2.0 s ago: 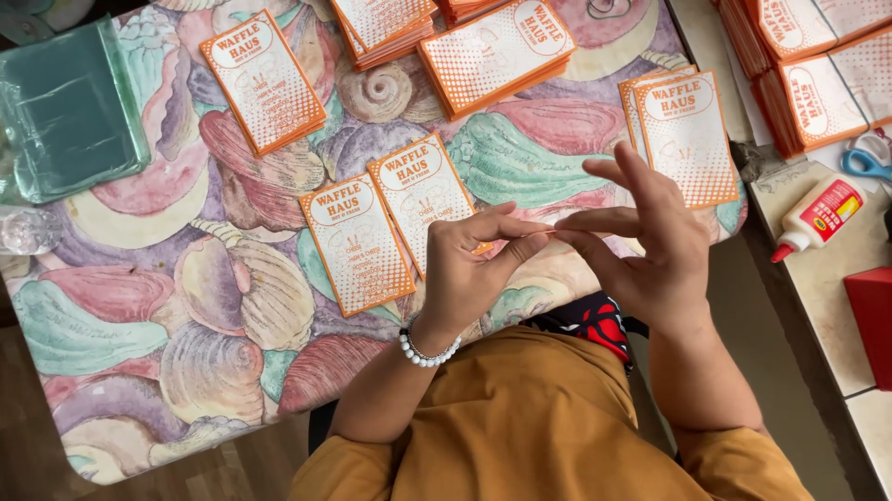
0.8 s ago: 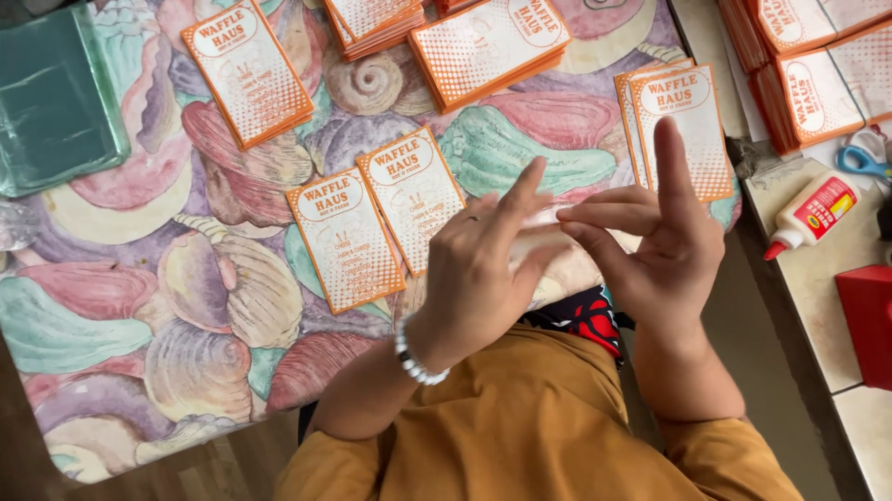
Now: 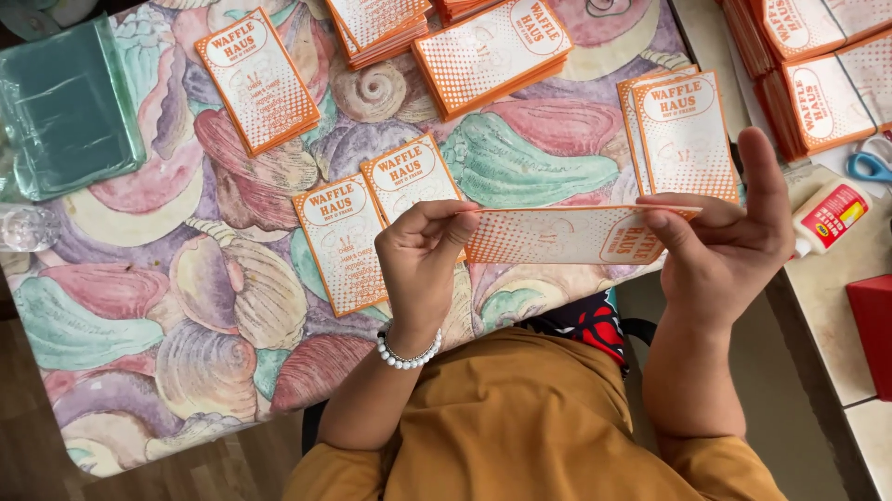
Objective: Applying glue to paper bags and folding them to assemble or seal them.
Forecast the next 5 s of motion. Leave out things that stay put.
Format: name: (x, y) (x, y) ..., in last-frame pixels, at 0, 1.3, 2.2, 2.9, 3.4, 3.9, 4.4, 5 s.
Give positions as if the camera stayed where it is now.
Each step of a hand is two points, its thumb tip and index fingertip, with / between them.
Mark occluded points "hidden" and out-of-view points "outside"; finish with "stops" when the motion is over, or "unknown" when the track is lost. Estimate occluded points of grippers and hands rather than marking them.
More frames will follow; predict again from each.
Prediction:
orange and white Waffle Haus paper bag: (571, 234) (555, 257) (561, 258) (711, 155) (687, 148) stops
orange and white Waffle Haus paper bag: (414, 189) (414, 189) (414, 189) (420, 194) (478, 189) (517, 169) (524, 179) (528, 179)
left hand: (474, 216)/(471, 208) (542, 293)/(525, 235) (535, 295)/(522, 236) (472, 262)/(461, 224) (527, 229)/(538, 208) (531, 212)/(519, 174) (495, 247)/(511, 221) (487, 256)/(506, 214)
right hand: (650, 213)/(753, 144) (548, 248)/(546, 206) (635, 220)/(630, 197) (754, 160)/(812, 92) (690, 170)/(725, 140) (568, 230)/(559, 199) (583, 230)/(581, 188) (844, 211)/(850, 227)

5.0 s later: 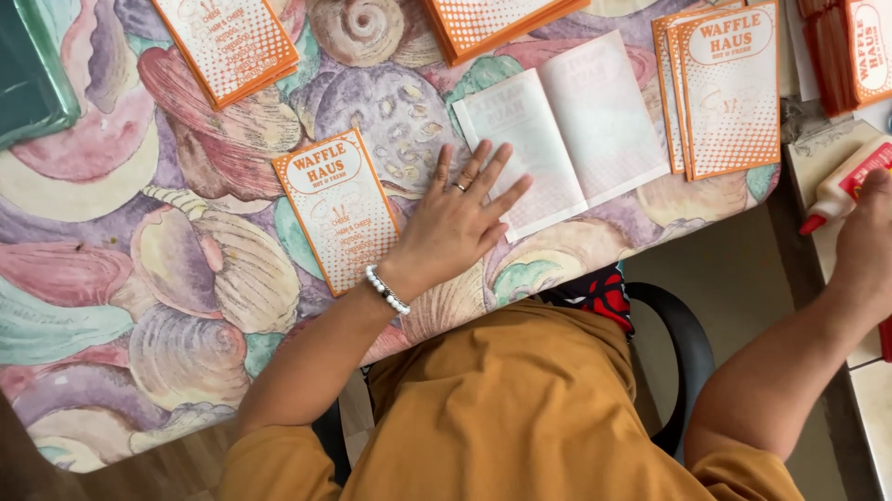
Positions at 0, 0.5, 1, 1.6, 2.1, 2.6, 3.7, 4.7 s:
white glue bottle with red cap: (853, 182) (860, 185) (743, 206) (589, 233) (607, 231) (624, 228) (673, 215) (609, 236)
left hand: (508, 225)/(531, 177) (509, 224)/(512, 156) (509, 218)/(512, 150) (517, 223)/(498, 144) stops
right hand: (886, 170)/(882, 187) (857, 171)/(863, 166) (834, 217)/(891, 204) (564, 232)/(621, 231) (587, 226)/(650, 230) (602, 222)/(664, 242) (656, 208)/(714, 231) (587, 232)/(652, 241)

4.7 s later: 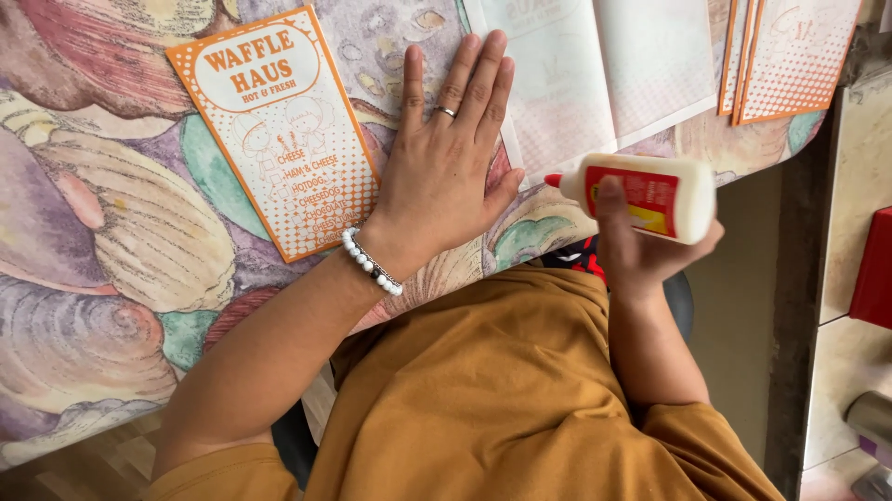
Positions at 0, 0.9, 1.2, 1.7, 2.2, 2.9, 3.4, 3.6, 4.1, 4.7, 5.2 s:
orange and white Waffle Haus paper bag: (599, 70) (611, 52) (609, 73) (591, 45) (590, 44) (572, 48) stops
white glue bottle with red cap: (640, 195) (766, 165) (872, 171) (882, 149) (761, 179) (605, 205) (604, 207) (664, 184) (719, 166) (705, 169) (767, 154)
left hand: (525, 172)/(513, 60) (528, 172)/(545, 79) (544, 147)/(549, 113) (568, 127)/(584, 69) (536, 157)/(561, 120) (512, 175)/(543, 120) (515, 170)/(539, 115) (513, 166)/(538, 117) (511, 166)/(539, 116) stops
right hand: (609, 186)/(689, 204) (748, 141)/(794, 144) (883, 154)/outside outside/(873, 141) (749, 150)/(766, 163) (565, 188)/(606, 171) (564, 187)/(597, 187) (631, 167)/(709, 179) (692, 148)/(758, 177) (684, 147)/(760, 175) (745, 129)/(811, 151)

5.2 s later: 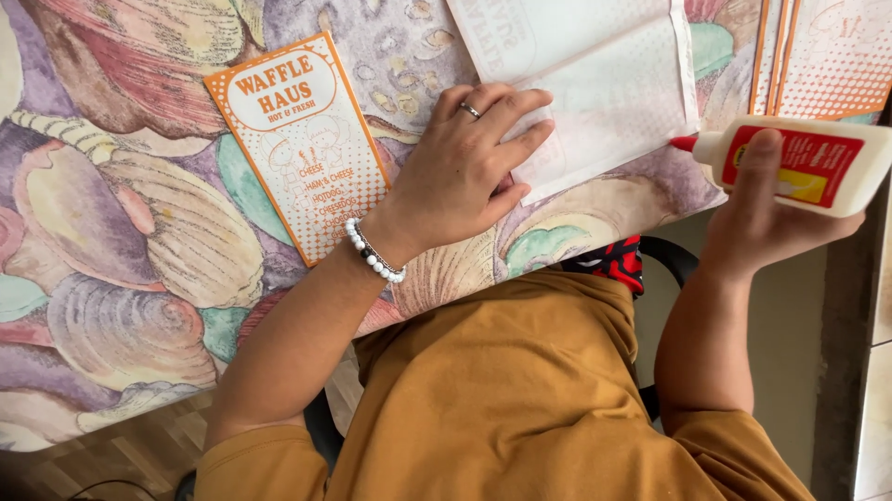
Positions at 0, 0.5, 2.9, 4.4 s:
orange and white Waffle Haus paper bag: (577, 70) (577, 68) (703, 152) (633, 193)
white glue bottle with red cap: (794, 164) (814, 155) outside outside
left hand: (516, 172)/(544, 130) (519, 175)/(546, 128) (635, 250)/(612, 146) (657, 128)/(703, 96)
right hand: (771, 138)/(844, 162) (788, 130)/(857, 145) outside (734, 199)/(822, 152)

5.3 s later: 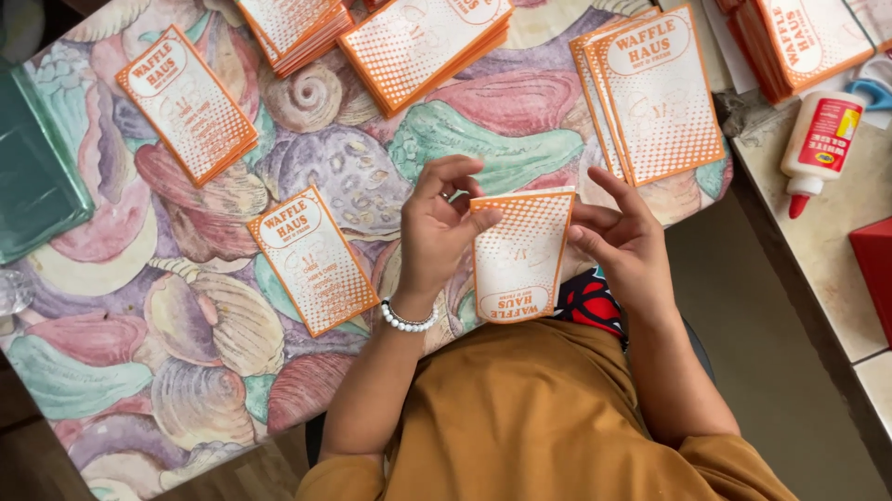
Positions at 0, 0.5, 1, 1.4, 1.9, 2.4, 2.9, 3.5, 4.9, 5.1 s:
orange and white Waffle Haus paper bag: (521, 255) (494, 241) (517, 247) (502, 233) (485, 218) (498, 258) (518, 261) (523, 265) (478, 272) (475, 257)
left hand: (508, 211)/(481, 162) (532, 274)/(510, 258) (504, 267)/(499, 259) (467, 262)/(466, 251) (493, 272)/(489, 266) (453, 237)/(424, 178) (476, 235)/(465, 218) (478, 248)/(468, 231) (440, 247)/(436, 230) (416, 238)/(423, 223)
right hand: (568, 231)/(596, 168) (549, 243)/(584, 182) (526, 255)/(561, 199) (528, 255)/(551, 227) (508, 264)/(524, 240) (560, 252)/(574, 243) (565, 247)/(619, 168) (571, 224)/(599, 189) (511, 208)/(539, 130) (525, 220)/(573, 107)

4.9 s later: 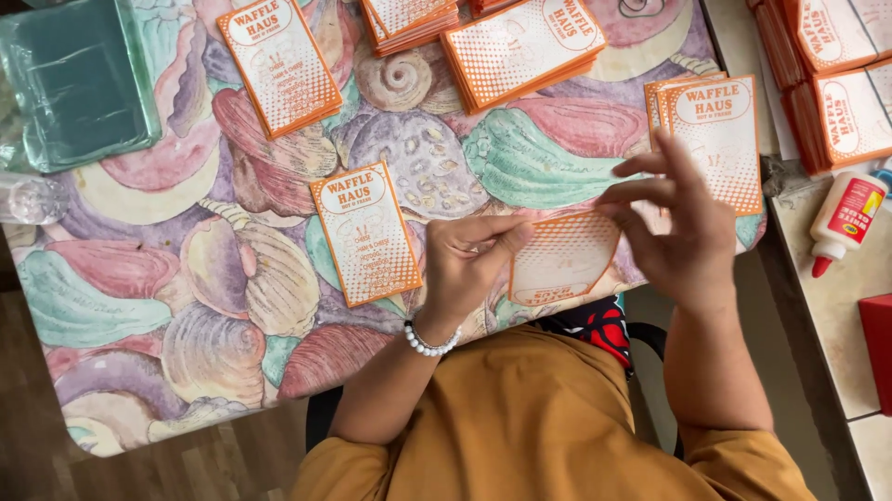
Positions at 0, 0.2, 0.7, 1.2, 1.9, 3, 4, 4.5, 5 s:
orange and white Waffle Haus paper bag: (563, 256) (554, 246) (576, 234) (582, 228) (579, 237) (543, 236) (550, 239) (625, 255) (715, 144)
left hand: (529, 228)/(527, 213) (506, 216)/(511, 206) (562, 214)/(556, 207) (509, 207)/(501, 186) (504, 207)/(500, 206) (526, 269)/(521, 223) (519, 267)/(512, 220) (518, 286)/(501, 245) (406, 216)/(388, 201)
right hand: (602, 205)/(665, 133) (606, 220)/(674, 127) (611, 220)/(685, 115) (644, 209)/(700, 147) (647, 191)/(674, 161) (560, 226)/(557, 195) (603, 221)/(596, 190) (646, 285)/(720, 244) (765, 156)/(844, 104)

